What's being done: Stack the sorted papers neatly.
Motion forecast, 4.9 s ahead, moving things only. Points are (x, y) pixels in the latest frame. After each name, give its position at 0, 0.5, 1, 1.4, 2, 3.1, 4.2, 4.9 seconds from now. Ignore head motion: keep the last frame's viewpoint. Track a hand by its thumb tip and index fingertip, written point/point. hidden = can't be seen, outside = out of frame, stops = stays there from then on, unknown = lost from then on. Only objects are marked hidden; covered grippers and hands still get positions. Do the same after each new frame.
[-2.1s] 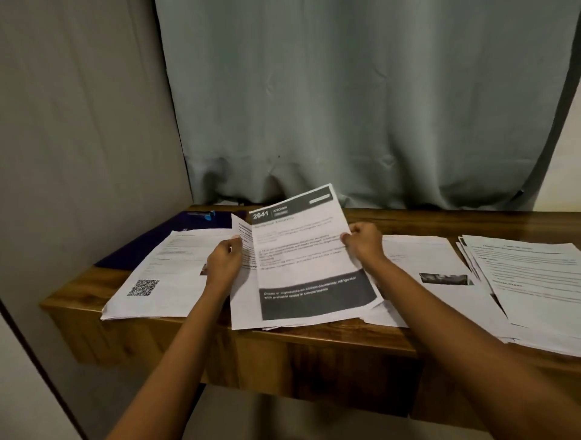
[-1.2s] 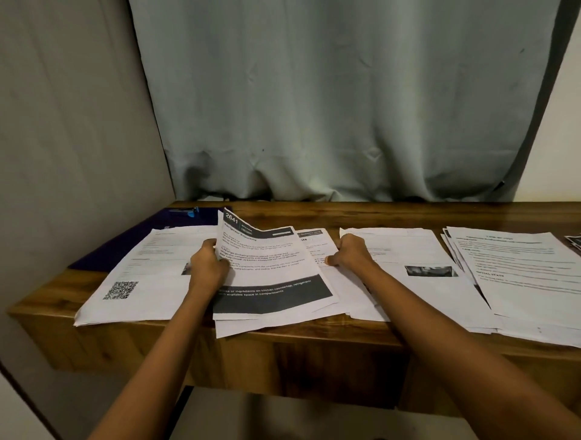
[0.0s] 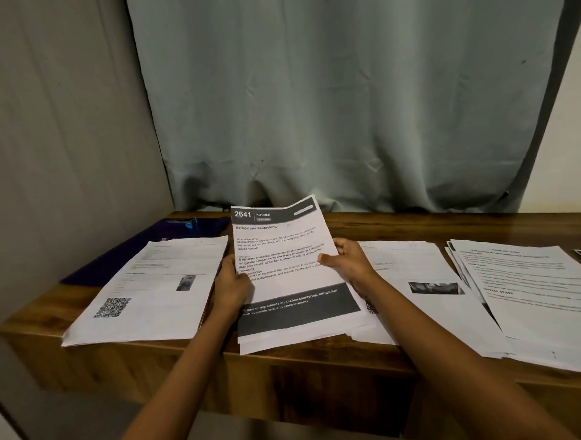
paper stack with dark-banded 2641 cover: (290, 272) (290, 280) (295, 299) (294, 303) (295, 305) (297, 297) (298, 297) (298, 303)
left hand: (250, 271)/(243, 257) (262, 210)/(255, 195) (292, 246)/(286, 244) (252, 227)/(278, 242) (268, 243)/(274, 245) (265, 240)/(262, 237) (281, 243)/(266, 226) (291, 264)/(270, 234)
right hand: (316, 257)/(319, 247) (316, 263)/(316, 245) (316, 266)/(318, 249) (314, 273)/(306, 262) (331, 263)/(335, 257) (338, 245)/(338, 246) (330, 244)/(331, 248) (325, 255)/(331, 259)

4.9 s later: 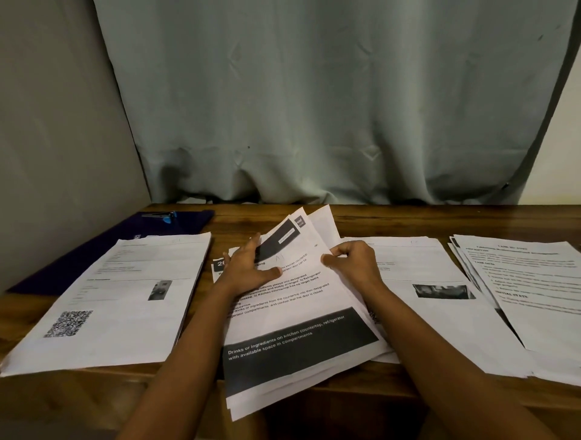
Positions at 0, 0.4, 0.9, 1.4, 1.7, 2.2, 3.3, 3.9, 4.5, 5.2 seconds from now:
sheet with small QR code and photo: hidden hidden hidden (329, 210) (331, 216) (355, 184) (348, 223) (314, 240) hidden hidden
left hand: (283, 266)/(259, 231) (287, 257)/(261, 228) (246, 225)/(252, 230) (260, 232)/(259, 238) (280, 245)/(266, 249) (286, 246)/(264, 245) (207, 225)/(238, 244) (237, 230)/(238, 240) (261, 230)/(263, 237) (229, 220)/(262, 250)
right hand: (320, 255)/(327, 259) (320, 252)/(327, 256) (326, 242)/(328, 249) (328, 241)/(330, 245) (331, 242)/(342, 237) (380, 202)/(382, 180) (373, 216)/(368, 197) (334, 258)/(325, 253) (313, 264)/(314, 248) (315, 249)/(318, 249)

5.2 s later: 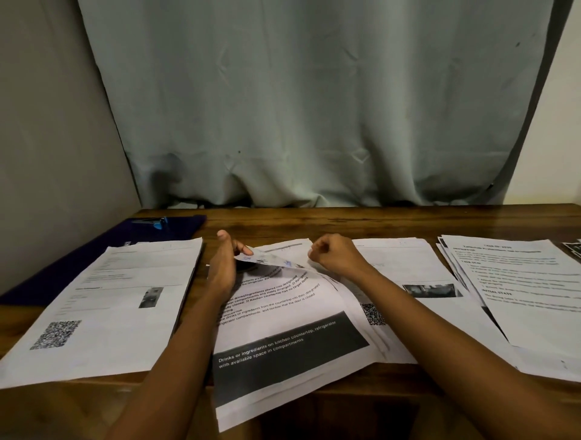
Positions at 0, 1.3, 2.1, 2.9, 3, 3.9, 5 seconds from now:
paper stack with dark-banded 2641 cover: (281, 315) (281, 316) (280, 320) (282, 314) (282, 312) (295, 287) (297, 290)
short text sheet with gray header: hidden (309, 174) (405, 131) (382, 202) (381, 206) (361, 241) hidden
left hand: (220, 226)/(253, 255) (265, 241)/(260, 227) (276, 261)/(256, 252) (280, 257)/(259, 254) (281, 253)/(259, 251) (266, 221)/(263, 219) (266, 265)/(241, 259)
right hand: (306, 252)/(310, 252) (330, 201)/(338, 202) (439, 134)/(447, 128) (417, 182)/(425, 176) (412, 188)/(421, 182) (363, 232)/(362, 234) (332, 260)/(359, 251)

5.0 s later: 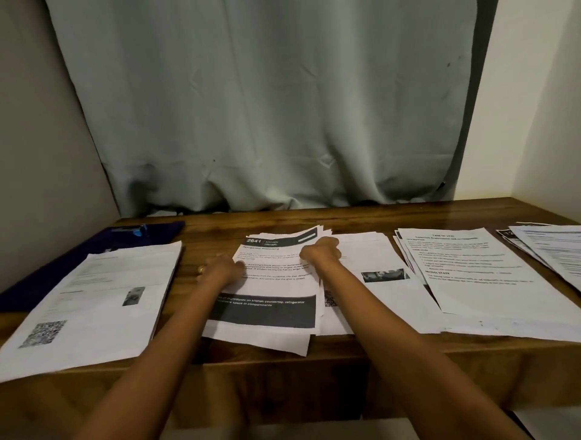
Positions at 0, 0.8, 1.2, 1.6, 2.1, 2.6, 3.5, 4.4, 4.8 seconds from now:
paper stack with dark-banded 2641 cover: (271, 283) (218, 195) (214, 215) (217, 215) (215, 215) (222, 227) (237, 292) stops
left hand: (242, 262)/(219, 259) (176, 165)/(174, 168) (175, 180)/(161, 172) (181, 210)/(174, 202) (184, 237)/(177, 234) (183, 249)/(174, 246) (216, 261)/(207, 249) (323, 285)/(318, 269) (316, 268)/(313, 258)
right hand: (300, 254)/(325, 245) (262, 174)/(262, 168) (257, 176)/(263, 170) (274, 198)/(267, 198) (273, 221)/(267, 218) (275, 234)/(273, 230) (300, 252)/(306, 247) (390, 270)/(396, 264) (393, 263)/(395, 261)

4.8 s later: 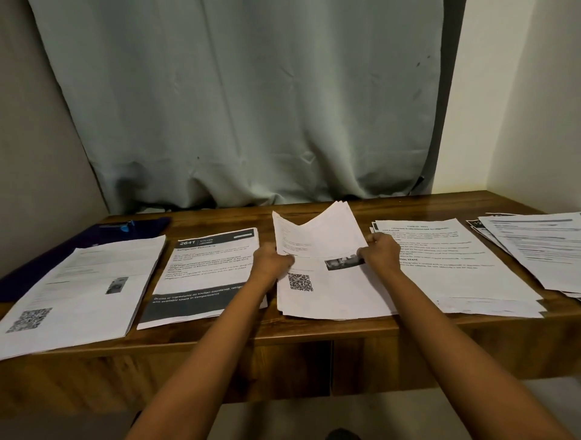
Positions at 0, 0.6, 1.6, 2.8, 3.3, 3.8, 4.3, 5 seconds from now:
sheet with QR code and wide photo: (327, 265) (299, 264) (234, 278) (196, 241) (193, 233) (240, 296) (240, 296) hidden
Zepto QR code sheet: hidden hidden (331, 251) (259, 280) (254, 279) (226, 256) (184, 249) (230, 280)
dark-banded 1345 sheet: hidden hidden hidden (349, 267) (335, 269) (339, 228) (312, 233) (282, 278)
left hand: (290, 257)/(288, 248) (259, 235)/(263, 236) (203, 261)/(203, 253) (221, 274)/(202, 247) (205, 265)/(199, 251) (176, 244)/(175, 247) (126, 251)/(129, 250) (178, 268)/(173, 271)
right hand: (362, 251)/(364, 249) (373, 257)/(370, 250) (369, 237)/(370, 238) (310, 256)/(313, 254) (354, 255)/(363, 246) (376, 200)/(379, 198) (348, 204)/(353, 199) (298, 260)/(302, 254)

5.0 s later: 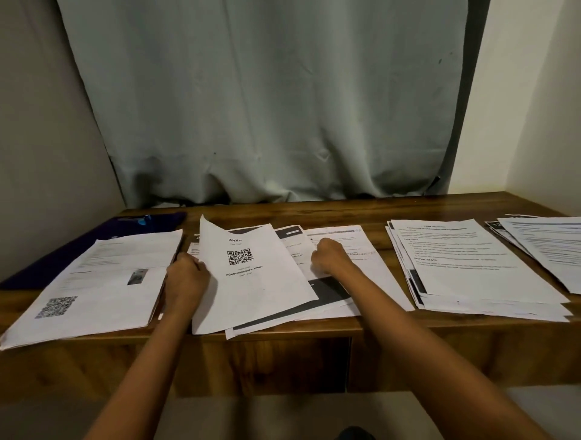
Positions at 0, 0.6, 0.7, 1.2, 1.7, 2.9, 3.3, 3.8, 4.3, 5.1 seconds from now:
Zepto QR code sheet: (247, 275) (268, 277) (268, 276) (269, 275) (268, 279) hidden hidden hidden hidden hidden
dark-banded 1345 sheet: (309, 272) (322, 275) (322, 275) (322, 275) (322, 275) (322, 275) (322, 275) (322, 275) (322, 275) hidden
printed sheet with handwritten notes: (363, 263) (343, 268) (343, 268) (352, 218) (303, 218) (250, 267) (223, 261) (208, 249) (226, 250) (270, 276)
text sheet with thin gray header: hidden hidden hidden (366, 297) (366, 297) (352, 263) (359, 204) (345, 201) (320, 251) (303, 234)
left hand: (198, 261)/(191, 264) (231, 271)/(216, 267) (231, 271)/(216, 266) (230, 272)/(219, 266) (212, 244)/(212, 257) (202, 264)/(201, 259) (172, 271)/(173, 266) (158, 265)/(159, 261) (177, 264)/(178, 262) (234, 266)/(224, 261)
right hand: (315, 256)/(318, 251) (354, 261)/(377, 245) (358, 260)/(373, 247) (383, 184)/(387, 187) (342, 204)/(340, 210) (362, 255)/(371, 247) (395, 189)/(401, 187) (379, 186)/(383, 185) (346, 235)/(349, 234) (306, 257)/(303, 247)

